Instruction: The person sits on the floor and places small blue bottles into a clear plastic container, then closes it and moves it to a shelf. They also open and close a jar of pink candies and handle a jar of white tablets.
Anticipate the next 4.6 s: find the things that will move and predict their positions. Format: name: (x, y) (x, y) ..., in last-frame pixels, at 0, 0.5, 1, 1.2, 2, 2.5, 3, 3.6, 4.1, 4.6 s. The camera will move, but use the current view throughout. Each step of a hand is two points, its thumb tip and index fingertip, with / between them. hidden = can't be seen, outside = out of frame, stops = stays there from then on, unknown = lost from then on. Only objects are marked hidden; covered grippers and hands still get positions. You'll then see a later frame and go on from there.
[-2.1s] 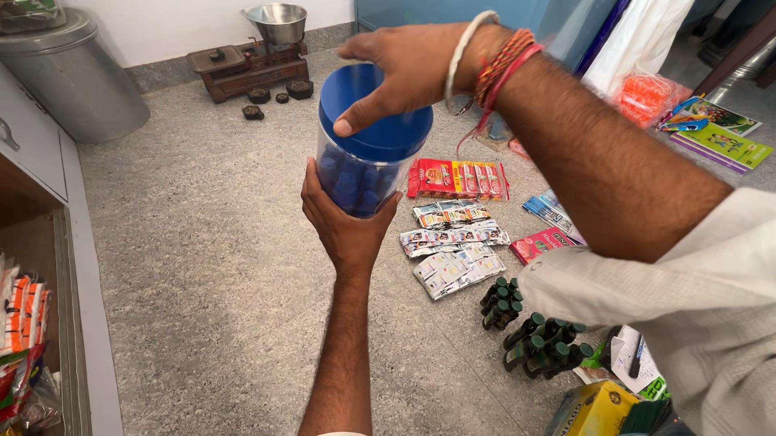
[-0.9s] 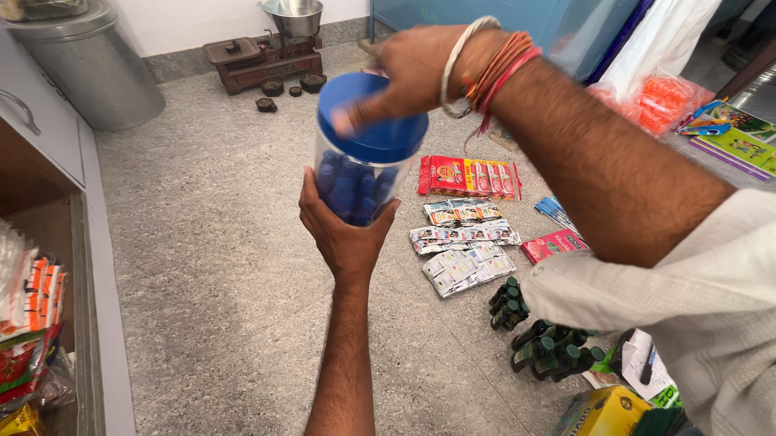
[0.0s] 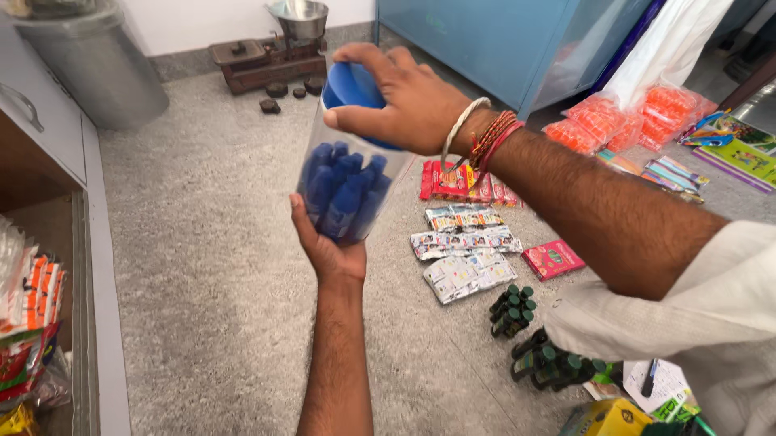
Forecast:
clear container with blue lid holding small blue bottles: (354, 160) (338, 63) outside outside hidden hidden hidden hidden hidden hidden
left hand: (290, 196)/(317, 172) (282, 98)/(320, 81) outside unknown
right hand: (334, 131)/(336, 56) (304, 2)/outside outside unknown

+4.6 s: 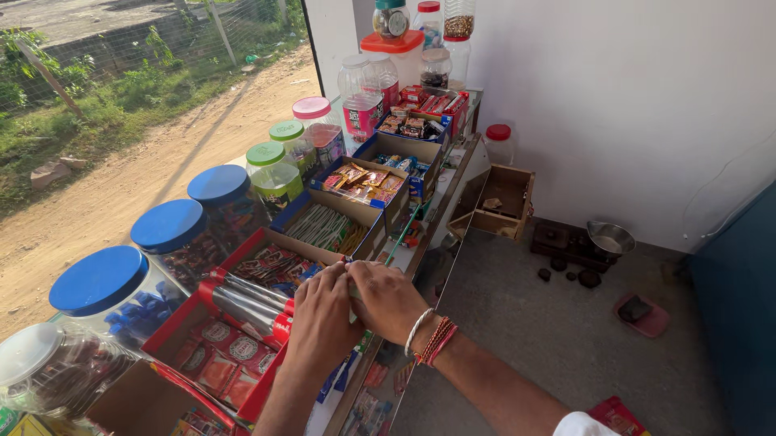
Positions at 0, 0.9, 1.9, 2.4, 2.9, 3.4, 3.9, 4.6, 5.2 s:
left hand: (362, 315)/(351, 265) (348, 297)/(337, 248) (294, 276)/(272, 235) (294, 268)/(274, 229) (294, 258)/(278, 214) (272, 274)/(251, 235) (361, 268)/(347, 224) (584, 297)/(590, 242) (676, 310)/(725, 272)
right hand: (349, 295)/(351, 270) (341, 277)/(341, 251) (285, 260)/(276, 233) (285, 256)/(279, 231) (286, 246)/(286, 220) (258, 260)/(253, 233) (350, 248)/(351, 221) (582, 264)/(600, 239) (703, 297)/(731, 286)

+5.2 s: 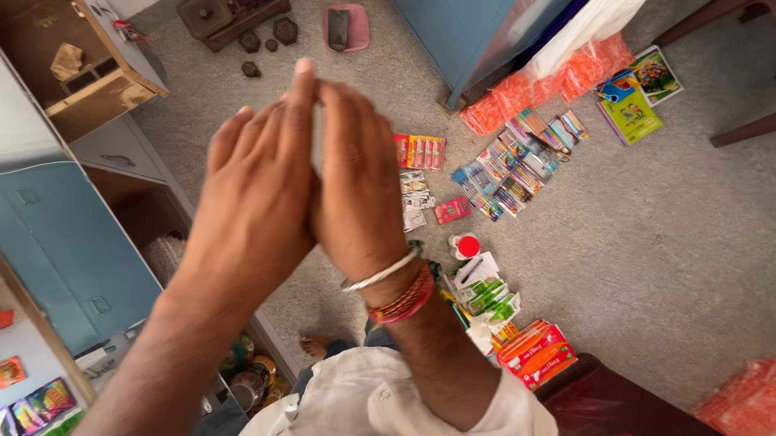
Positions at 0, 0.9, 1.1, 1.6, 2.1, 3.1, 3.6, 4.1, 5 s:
left hand: (305, 177)/(295, 64) outside outside outside outside unknown
right hand: (311, 136)/(322, 84) outside outside outside outside unknown

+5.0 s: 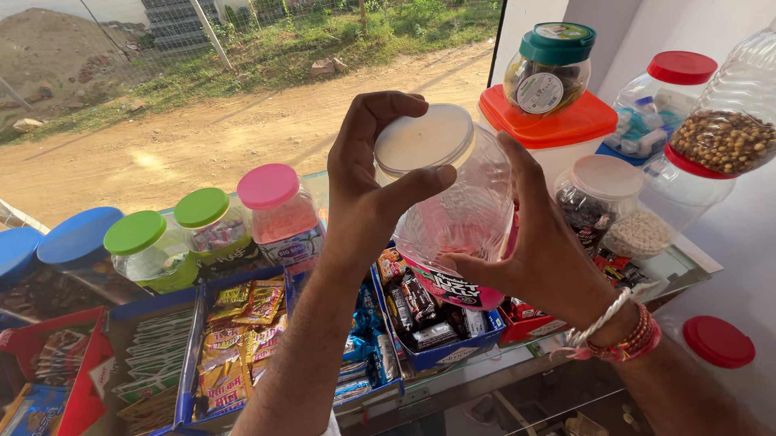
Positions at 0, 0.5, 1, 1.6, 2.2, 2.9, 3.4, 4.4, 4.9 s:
white-lidded Juzt Jelly candy jar with pink label: (451, 208) (488, 275) (480, 349) outside outside outside outside (421, 144) (408, 181)
left hand: (447, 177)/(414, 112) (471, 278)/(438, 224) (408, 358)/(390, 306) outside outside outside outside (477, 114)/(437, 64) (445, 137)/(413, 110)
right hand: (443, 268)/(506, 133) (452, 344)/(546, 209) (393, 411)/(514, 332) outside outside outside outside (635, 338)/(670, 260) (636, 323)/(666, 267)

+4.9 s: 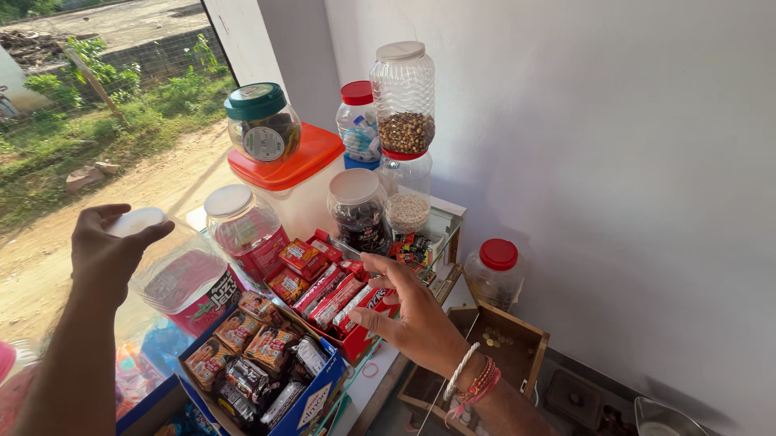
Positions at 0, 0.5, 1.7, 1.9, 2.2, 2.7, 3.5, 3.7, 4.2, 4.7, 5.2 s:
right hand: (354, 316)/(370, 255) (490, 340)/(511, 282) unknown

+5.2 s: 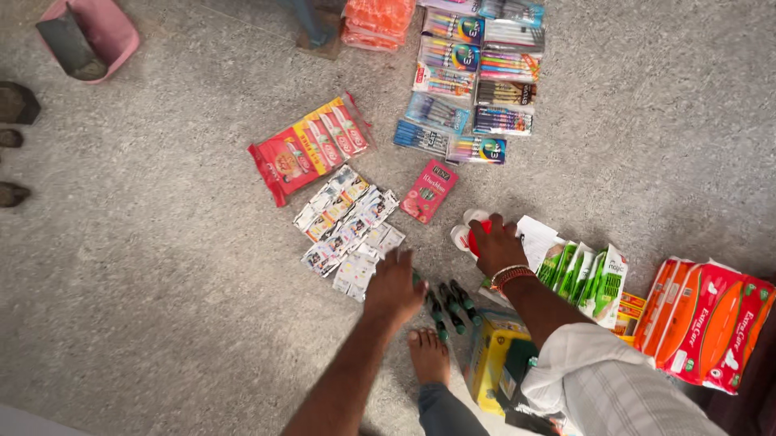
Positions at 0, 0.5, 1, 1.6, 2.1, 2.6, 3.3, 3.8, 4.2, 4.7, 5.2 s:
left hand: (425, 286)/(407, 251) (237, 250)/(278, 252) unknown
right hand: (481, 253)/(471, 222) (325, 293)/(312, 62) unknown

